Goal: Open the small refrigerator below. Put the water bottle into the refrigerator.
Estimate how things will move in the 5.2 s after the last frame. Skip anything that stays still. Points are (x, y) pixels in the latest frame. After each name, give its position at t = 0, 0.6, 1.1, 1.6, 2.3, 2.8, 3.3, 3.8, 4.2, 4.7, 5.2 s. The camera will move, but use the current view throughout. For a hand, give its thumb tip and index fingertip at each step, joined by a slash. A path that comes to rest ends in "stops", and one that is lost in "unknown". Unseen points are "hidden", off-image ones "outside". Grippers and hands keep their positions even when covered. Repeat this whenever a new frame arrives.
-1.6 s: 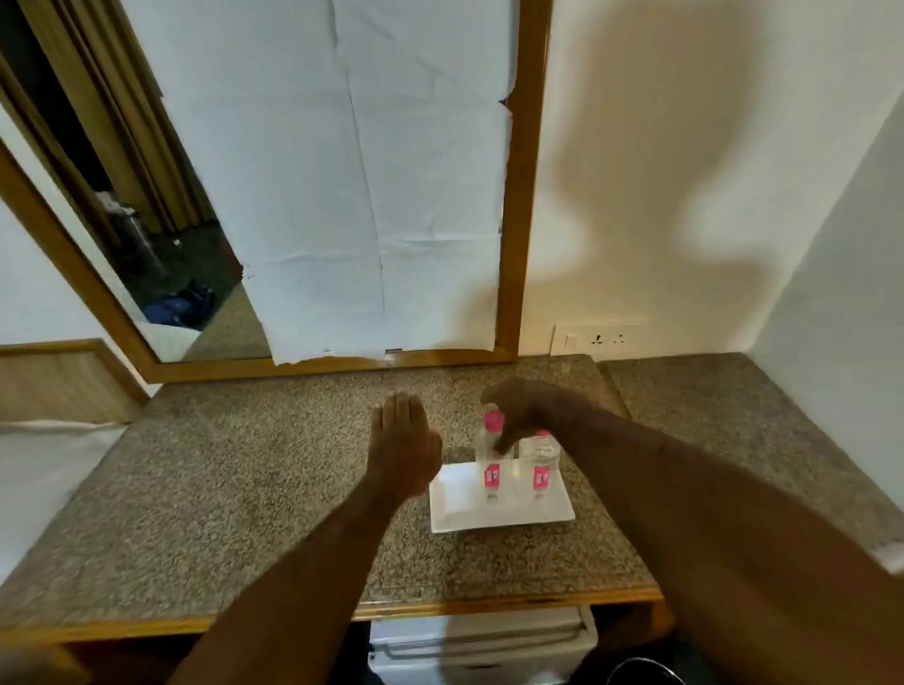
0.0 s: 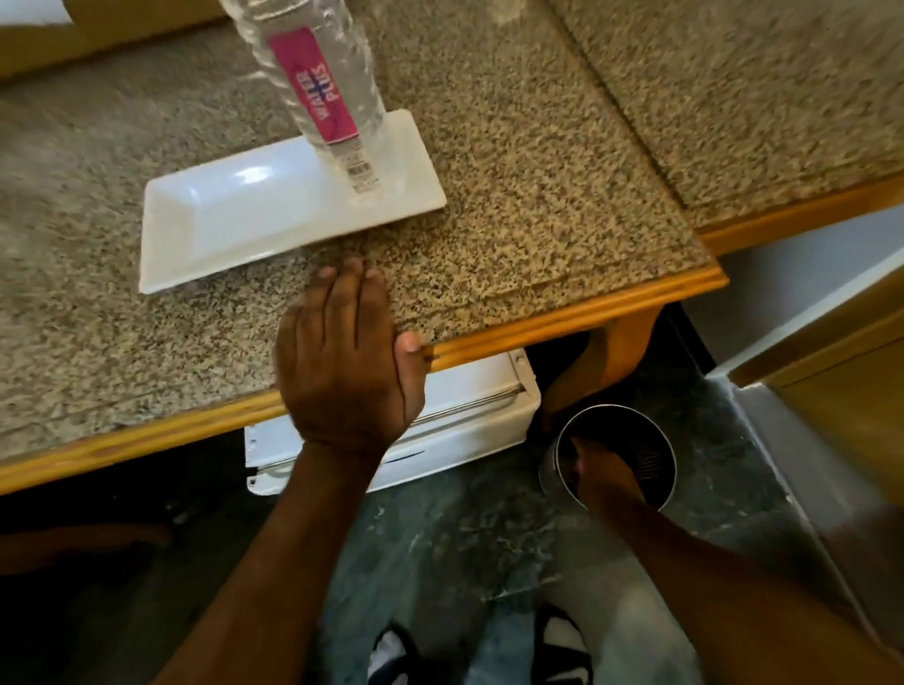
white mini refrigerator door: (417, 449) (407, 445) (403, 448) (435, 497) (515, 569) (524, 559) (524, 559) (524, 559) (524, 559) (502, 572) (405, 503)
clear water bottle with pink cap: hidden hidden hidden (469, 468) (469, 468) (469, 468) (435, 485) (381, 512) (369, 563) (356, 564) (218, 559)
clear water bottle with pink cap: hidden hidden hidden (409, 458) (409, 458) (427, 469) (450, 484) (484, 505) (541, 520) (535, 581) (444, 536)
left hand: (394, 324)/(364, 268) (312, 497)/(293, 464) (317, 494)/(306, 461) (366, 627)/(357, 583) (466, 673)/(459, 665) unknown
right hand: (580, 466)/(577, 449) (389, 450)/(393, 440) (383, 471)/(397, 442) (419, 543)/(424, 505) (505, 565)/(507, 558) unknown

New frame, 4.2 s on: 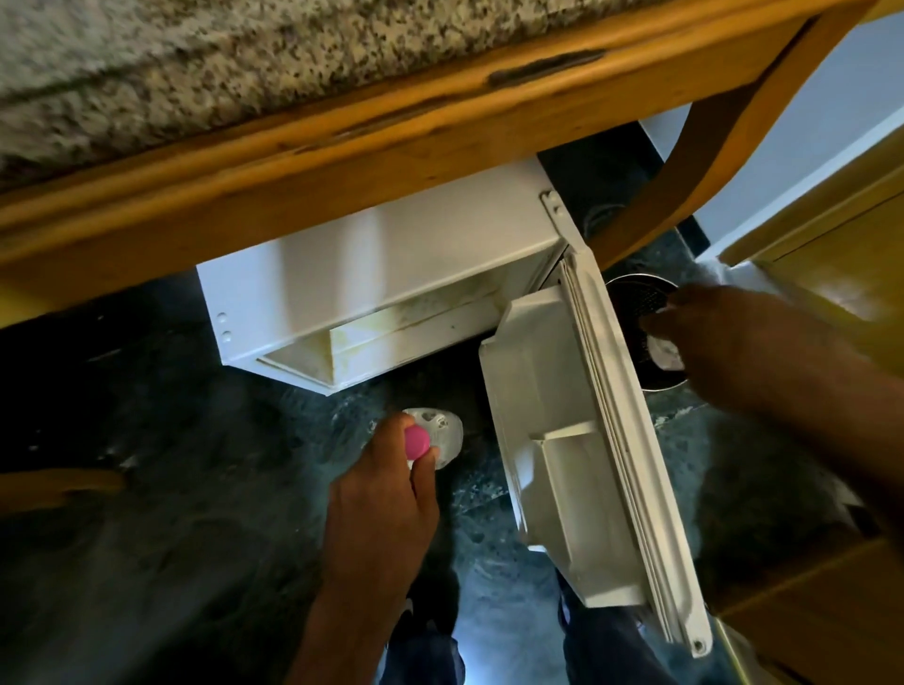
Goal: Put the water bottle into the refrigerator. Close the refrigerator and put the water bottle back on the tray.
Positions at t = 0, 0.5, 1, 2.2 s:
white mini refrigerator door: (607, 438) (568, 440) (442, 382) hidden
clear water bottle with pink cap: (431, 439) (407, 446) (232, 447) hidden
clear water bottle with pink cap: (665, 349) (620, 438) (497, 410) hidden
left hand: (431, 458)/(415, 430) (401, 465)/(381, 441) (221, 460)/(183, 440) unknown
right hand: (670, 355)/(635, 323) (609, 427)/(575, 376) (481, 388)/(478, 353) unknown

